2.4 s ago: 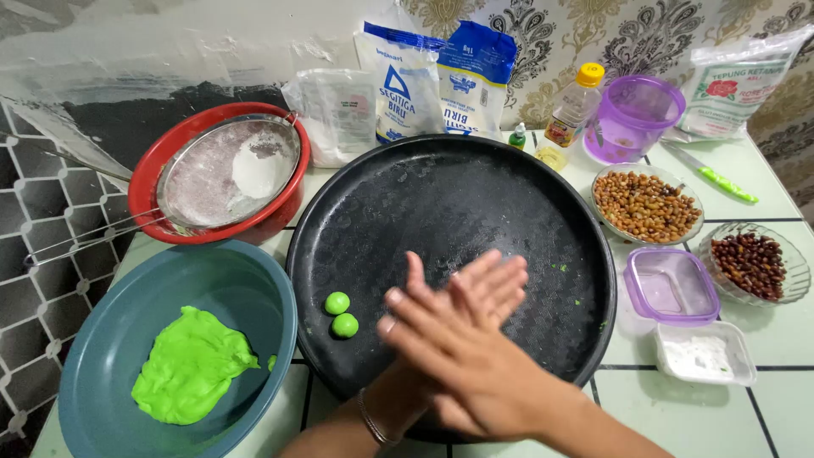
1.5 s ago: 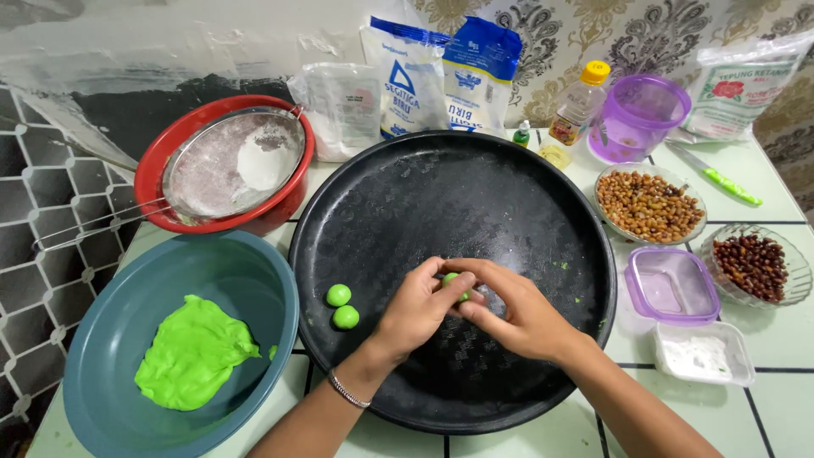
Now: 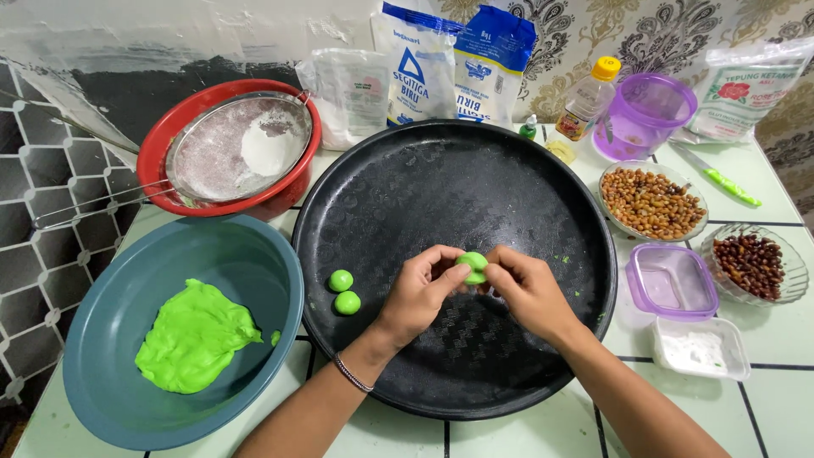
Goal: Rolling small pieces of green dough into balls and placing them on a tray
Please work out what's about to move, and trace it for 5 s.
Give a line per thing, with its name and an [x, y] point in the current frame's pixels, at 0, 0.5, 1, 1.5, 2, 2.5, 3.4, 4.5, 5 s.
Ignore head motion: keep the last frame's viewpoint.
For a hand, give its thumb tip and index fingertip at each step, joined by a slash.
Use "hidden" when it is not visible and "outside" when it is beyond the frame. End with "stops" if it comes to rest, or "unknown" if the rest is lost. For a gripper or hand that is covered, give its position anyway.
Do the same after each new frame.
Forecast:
small piece of green dough: [472, 267] [475, 279] stops
right hand: [483, 264]/[476, 277] [474, 275]/[479, 303] [479, 272]/[483, 301] [480, 268]/[479, 298] [488, 258]/[481, 287] [478, 271]/[477, 283] [482, 269]/[478, 266] [492, 266]/[485, 249] [483, 269]/[479, 268]

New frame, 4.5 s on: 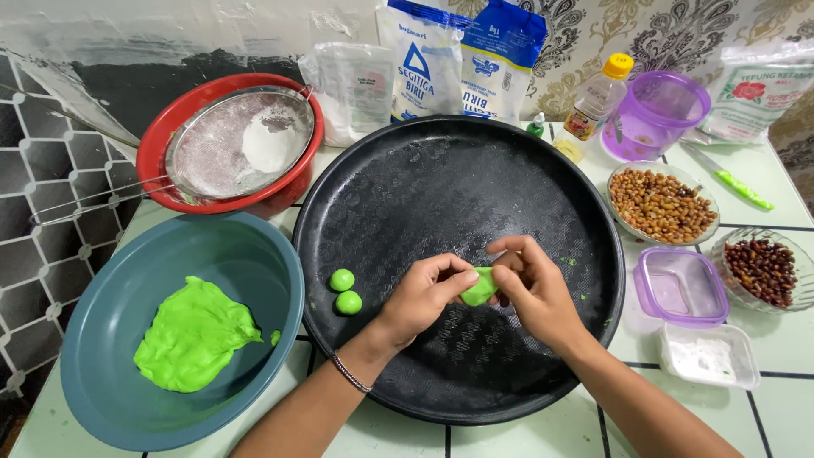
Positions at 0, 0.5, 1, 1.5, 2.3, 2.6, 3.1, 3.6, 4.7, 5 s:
left hand: [479, 274]/[481, 275] [479, 273]/[476, 256] [473, 268]/[476, 273] [473, 268]/[474, 251] [475, 269]/[475, 270] [473, 268]/[476, 274] [474, 269]/[475, 269] [476, 269]/[478, 262] [474, 269]/[476, 269] [476, 270]/[481, 269]
right hand: [496, 269]/[489, 251] [487, 272]/[483, 272] [493, 270]/[478, 270] [492, 271]/[481, 269] [487, 275]/[481, 274] [489, 274]/[481, 274] [495, 272]/[486, 265] [490, 274]/[482, 275] stops

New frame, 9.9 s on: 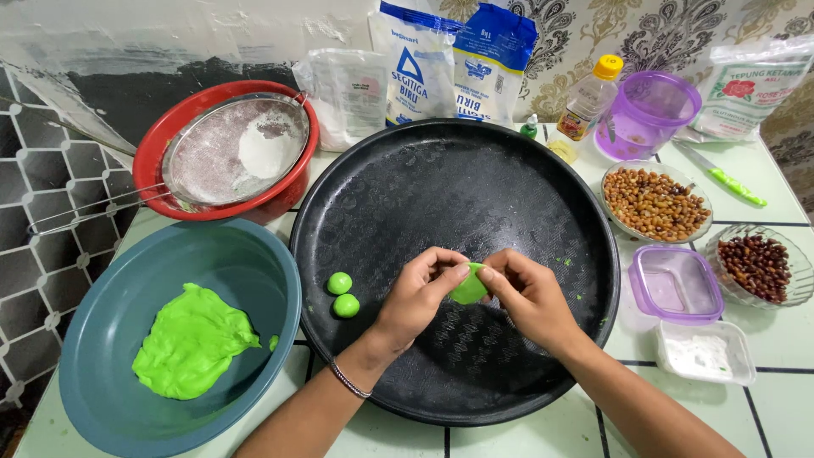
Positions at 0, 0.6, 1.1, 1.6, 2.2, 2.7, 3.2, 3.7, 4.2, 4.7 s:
left hand: [469, 268]/[472, 264] [467, 273]/[472, 267] [468, 268]/[473, 268] [469, 275]/[474, 272] [461, 272]/[462, 252] [464, 274]/[459, 246] [467, 273]/[461, 246] [470, 268]/[470, 270] [470, 269]/[473, 264] [469, 273]/[472, 272]
right hand: [482, 270]/[474, 273] [480, 275]/[472, 270] [484, 272]/[476, 265] [477, 278]/[471, 272] [479, 279]/[470, 265] [483, 279]/[470, 277] [482, 276]/[477, 271] [483, 277]/[475, 254] [487, 273]/[483, 265] [486, 274]/[479, 260]

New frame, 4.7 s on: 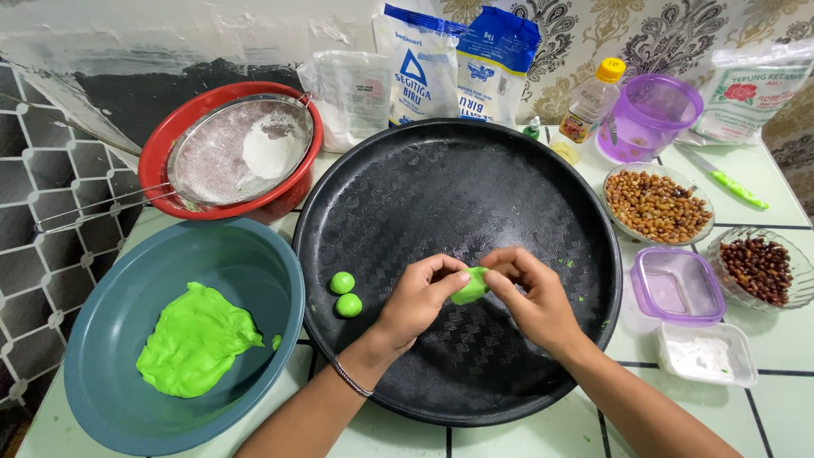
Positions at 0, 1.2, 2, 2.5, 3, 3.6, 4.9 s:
left hand: [472, 273]/[474, 272] [469, 269]/[473, 261] [463, 266]/[456, 239] [466, 272]/[462, 249] [474, 279]/[464, 244] [470, 267]/[471, 269] [473, 277]/[475, 288]
right hand: [489, 274]/[482, 260] [478, 284]/[473, 269] [479, 280]/[470, 278] [487, 280]/[474, 271] [485, 276]/[475, 274] [481, 277]/[474, 271] [487, 276]/[478, 266]

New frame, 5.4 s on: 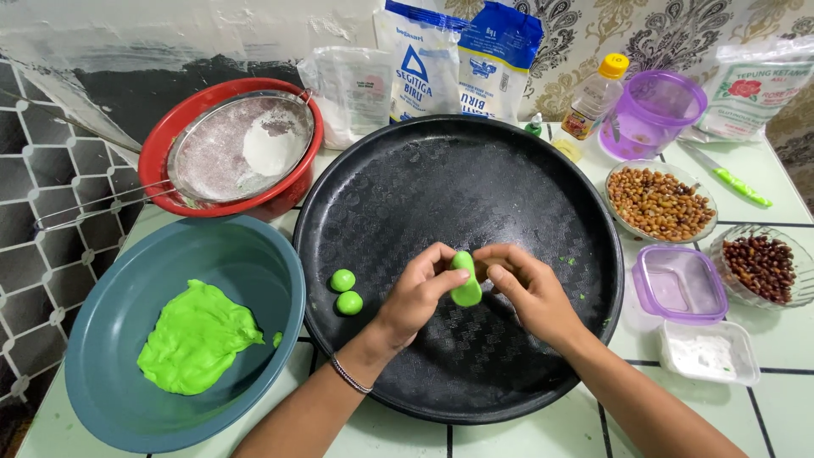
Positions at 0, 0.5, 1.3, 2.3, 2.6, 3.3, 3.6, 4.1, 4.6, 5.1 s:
small piece of green dough: [466, 279] [474, 283] [470, 278] [424, 255] [418, 254] [425, 252] [430, 255] stops
left hand: [469, 272]/[468, 269] [468, 270]/[470, 261] [467, 267]/[456, 226] [356, 205]/[445, 178] [346, 209]/[436, 177] [354, 208]/[441, 182] [373, 201]/[458, 188] [367, 202]/[455, 185] [365, 200]/[450, 186] [367, 201]/[461, 183]
right hand: [489, 268]/[474, 252] [484, 272]/[478, 263] [484, 275]/[485, 267] [441, 276]/[432, 238] [430, 304]/[429, 246] [435, 286]/[438, 224] [435, 284]/[432, 234] [430, 318]/[419, 252] [432, 313]/[424, 261] [434, 295]/[439, 222]

